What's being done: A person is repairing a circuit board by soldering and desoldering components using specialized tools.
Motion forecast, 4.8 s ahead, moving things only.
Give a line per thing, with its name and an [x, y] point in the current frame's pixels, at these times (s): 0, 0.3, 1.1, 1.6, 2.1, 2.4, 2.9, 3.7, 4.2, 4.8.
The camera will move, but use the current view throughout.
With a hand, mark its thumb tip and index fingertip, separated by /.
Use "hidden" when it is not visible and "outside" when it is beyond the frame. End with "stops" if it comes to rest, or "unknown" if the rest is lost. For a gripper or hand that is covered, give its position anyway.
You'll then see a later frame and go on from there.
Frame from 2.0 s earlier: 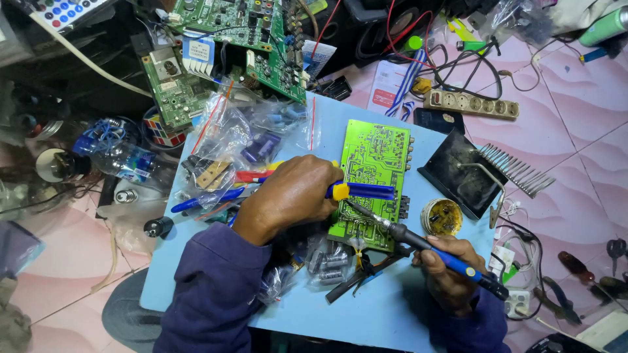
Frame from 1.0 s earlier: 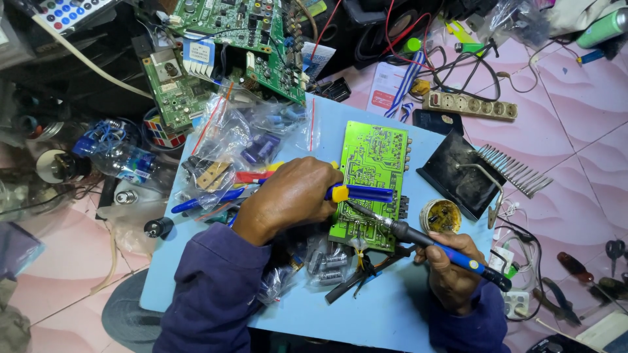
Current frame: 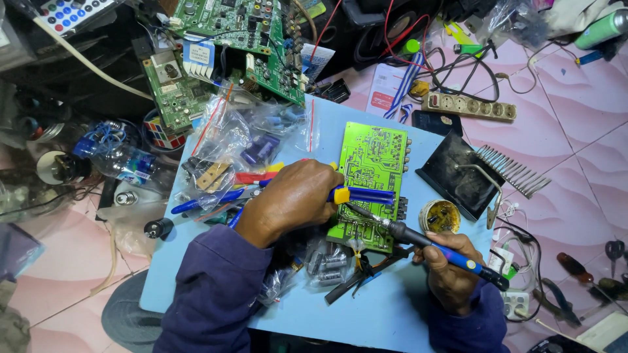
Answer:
blue and yellow desoldering pump: [341, 195] [340, 195] [332, 161] [214, 97] [279, 167] [282, 176] [283, 178] [287, 178] [296, 188] [299, 192]
left hand: [323, 206]/[326, 198] [324, 204]/[326, 198] [335, 172]/[329, 154] [252, 96]/[245, 85] [311, 168]/[299, 156] [306, 172]/[294, 163] [304, 172]/[295, 167] [310, 172]/[300, 169] [322, 187]/[313, 183] [327, 191]/[318, 187]

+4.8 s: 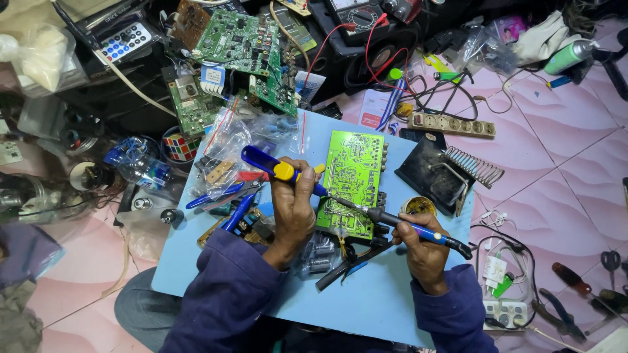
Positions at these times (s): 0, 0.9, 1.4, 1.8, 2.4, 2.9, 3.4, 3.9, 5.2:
blue and black soldering iron: [402, 225] [425, 222] [423, 225] stops
blue and yellow desoldering pump: [286, 172] [273, 162] [289, 122] [287, 129] [282, 133] [272, 123] [281, 136] [283, 141] [280, 131]
left hand: [308, 171]/[301, 169] [277, 155]/[288, 158] [291, 118]/[307, 136] [301, 133]/[306, 137] [297, 136]/[304, 131] [303, 126]/[294, 118] [284, 138]/[301, 150] [297, 148]/[304, 142] [285, 143]/[302, 139]
right hand: [400, 222]/[401, 216] [431, 222]/[429, 215] [428, 227]/[426, 222] stops

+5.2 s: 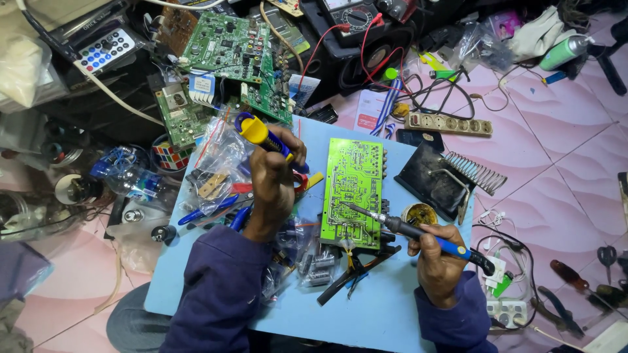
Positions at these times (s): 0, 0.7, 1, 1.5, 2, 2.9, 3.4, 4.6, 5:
blue and yellow desoldering pump: [269, 140] [274, 152] [275, 152] [266, 137] [272, 149] [270, 145] [269, 139] [270, 138] [276, 136]
left hand: [274, 155]/[293, 148] [288, 159]/[296, 152] [288, 159]/[297, 149] [302, 143]/[292, 134] [262, 152]/[293, 161] [288, 149]/[290, 147] [305, 149]/[292, 143] [299, 142]/[287, 132] [302, 136]/[292, 134]

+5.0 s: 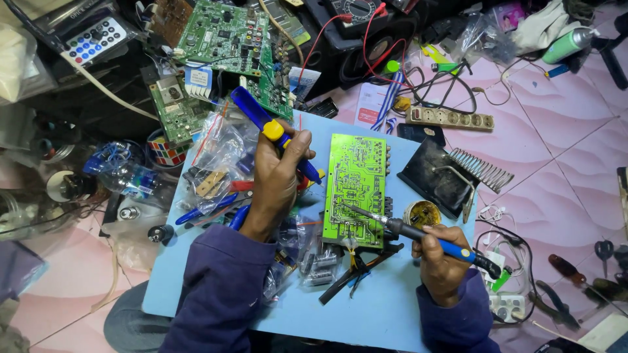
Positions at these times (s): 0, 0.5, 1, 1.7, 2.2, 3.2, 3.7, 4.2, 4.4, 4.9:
blue and black soldering iron: [424, 237] [412, 253] [407, 251] [396, 220] [418, 211] [411, 213] [416, 212] [426, 211] [425, 211] [411, 215]
blue and yellow desoldering pump: [277, 134] [298, 150] [317, 170] [325, 162] [308, 159] [289, 147] [301, 177] [307, 192] [305, 191] [295, 188]
left hand: [304, 134]/[293, 131] [320, 154]/[311, 151] [314, 179]/[310, 172] [332, 175]/[326, 143] [326, 180]/[306, 133] [303, 159]/[289, 141] [298, 193]/[299, 179] [308, 213]/[309, 194] [307, 209]/[304, 195] [312, 209]/[319, 186]
right hand: [429, 237]/[427, 232] [411, 256]/[414, 246] [405, 256]/[411, 246] [363, 257]/[383, 229] [390, 230]/[402, 214] [363, 249]/[396, 221] [366, 248]/[401, 218] [372, 242]/[415, 212] [372, 243]/[414, 214] [361, 252]/[401, 222]

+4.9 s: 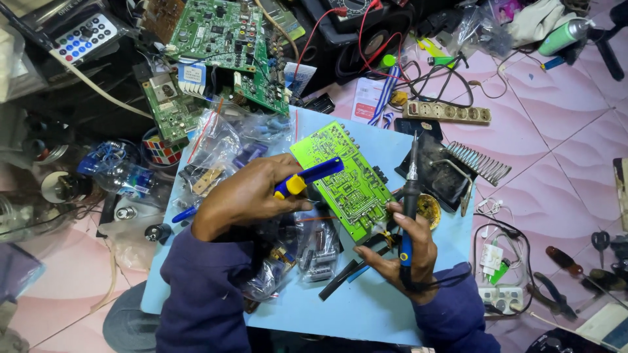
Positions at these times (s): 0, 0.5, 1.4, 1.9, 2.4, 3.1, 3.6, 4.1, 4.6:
blue and black soldering iron: [409, 209] [415, 216] [422, 210] [437, 231] [508, 287] [480, 256] [477, 254] [502, 271] [407, 259]
blue and yellow desoldering pump: [293, 184] [338, 214] [347, 215] [312, 172] [309, 166] [308, 165] [308, 166] [308, 172] [310, 177]
left hand: [310, 204]/[318, 181] [348, 238]/[334, 228] [359, 234]/[343, 224] [327, 185]/[323, 183] [324, 175]/[313, 176] [322, 174]/[311, 178] [319, 178]/[316, 177] [317, 182]/[311, 182] [317, 189]/[309, 186]
right hand: [360, 247]/[399, 216] [369, 248]/[407, 235] [374, 241]/[416, 226] [444, 257]/[443, 234] [528, 299]/[527, 291] [484, 252]/[488, 255] [481, 249]/[484, 252] [523, 282]/[521, 270] [391, 258]/[409, 254]

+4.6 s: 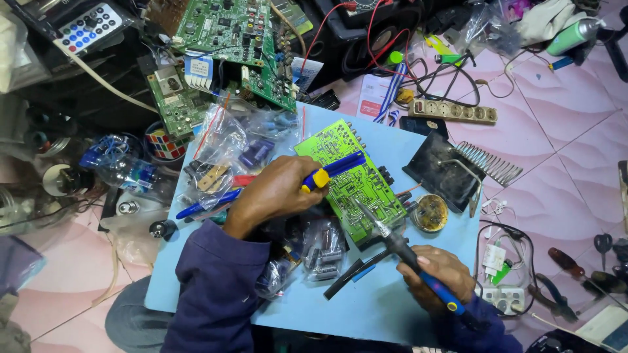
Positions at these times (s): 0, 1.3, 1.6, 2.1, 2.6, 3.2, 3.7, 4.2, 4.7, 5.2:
blue and black soldering iron: [416, 265] [406, 270] [406, 270] [405, 270] [404, 268] [400, 266] [398, 265] stops
blue and yellow desoldering pump: [318, 178] [330, 191] [332, 191] [333, 190] [331, 188] stops
left hand: [324, 191]/[317, 188] [328, 203]/[323, 196] [329, 202]/[325, 195] stops
right hand: [400, 263]/[419, 259] [397, 273]/[408, 263] [398, 274]/[409, 265] [397, 277]/[408, 263] [395, 273]/[406, 262] [391, 273]/[401, 263] [390, 270]/[399, 261] stops

